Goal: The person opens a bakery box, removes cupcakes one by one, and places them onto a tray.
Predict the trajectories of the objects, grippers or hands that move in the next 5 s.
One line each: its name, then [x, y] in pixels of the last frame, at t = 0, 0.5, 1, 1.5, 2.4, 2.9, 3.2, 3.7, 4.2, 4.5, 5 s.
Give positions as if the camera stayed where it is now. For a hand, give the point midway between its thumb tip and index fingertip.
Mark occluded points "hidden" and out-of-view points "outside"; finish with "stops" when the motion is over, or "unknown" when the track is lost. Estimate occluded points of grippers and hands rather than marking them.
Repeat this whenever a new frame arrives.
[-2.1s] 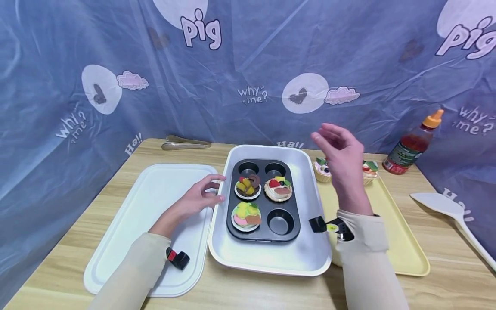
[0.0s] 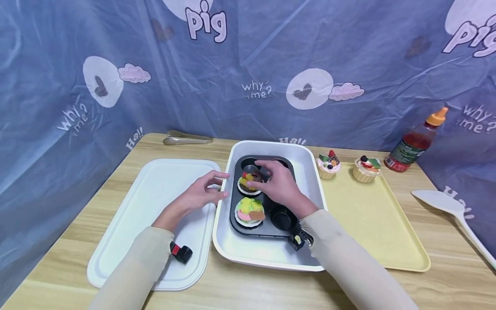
right hand: [256, 174] [251, 178] stops

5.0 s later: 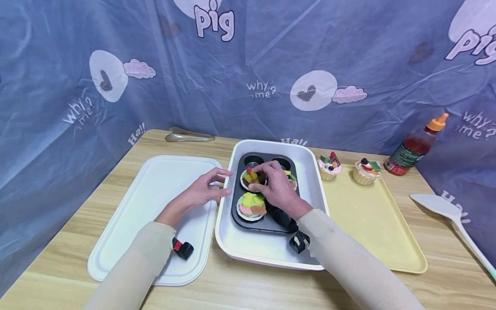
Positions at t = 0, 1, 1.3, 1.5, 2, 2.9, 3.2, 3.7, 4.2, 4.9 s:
chocolate cupcake with yellow fruit and a brown cookie: [253, 178] [272, 161] [280, 161] [282, 160] [301, 156] [348, 182] [344, 190] stops
right hand: [256, 179] [274, 161] [282, 161] [285, 160] [307, 152] [358, 178] [351, 189] [345, 193] [344, 188] [312, 165]

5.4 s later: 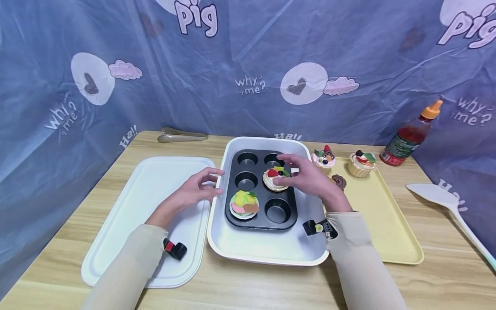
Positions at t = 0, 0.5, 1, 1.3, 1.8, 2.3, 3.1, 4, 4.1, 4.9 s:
right hand: [281, 170] [281, 171] [282, 174] [282, 175] [282, 176] [282, 177] [283, 179] stops

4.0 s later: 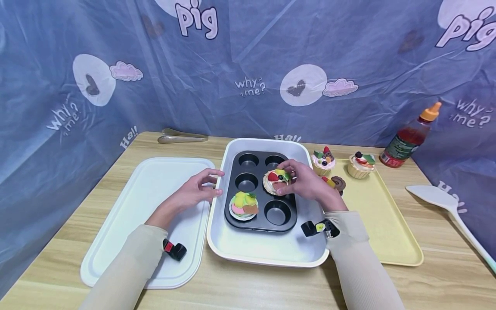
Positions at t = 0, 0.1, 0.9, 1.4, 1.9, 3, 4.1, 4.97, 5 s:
white cream cupcake with strawberry and wafer: [277, 181] [277, 181] [277, 181] [276, 181] [277, 179] [344, 165] [375, 184] [371, 193] [371, 193]
right hand: [283, 181] [283, 181] [283, 182] [282, 181] [284, 179] [355, 164] [386, 184] [381, 192] [380, 192]

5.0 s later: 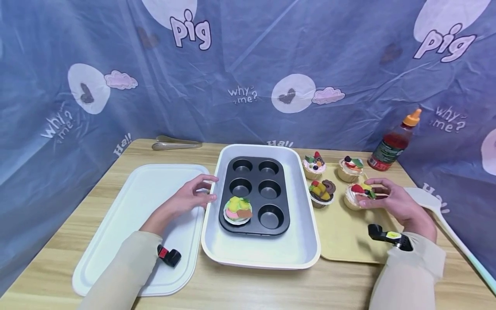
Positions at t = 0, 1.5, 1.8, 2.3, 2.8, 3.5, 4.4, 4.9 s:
right hand: [368, 194] [325, 154] [288, 157] [258, 174] [246, 188] [241, 200] [243, 208] [238, 212]

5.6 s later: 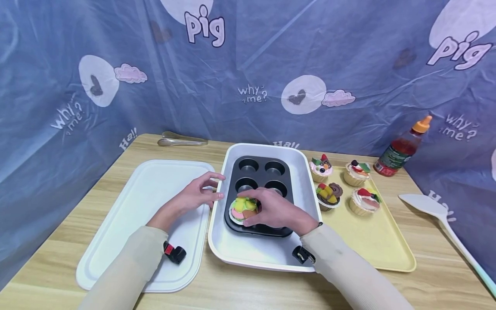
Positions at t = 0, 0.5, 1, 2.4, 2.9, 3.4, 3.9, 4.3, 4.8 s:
cupcake with yellow, green and pink toppings: [244, 210] [244, 211] [244, 211] [254, 198] [263, 191] [296, 190] [337, 199] [348, 213] [342, 222]
right hand: [244, 212] [244, 213] [244, 213] [255, 199] [265, 192] [298, 191] [338, 199] [352, 211] [346, 224]

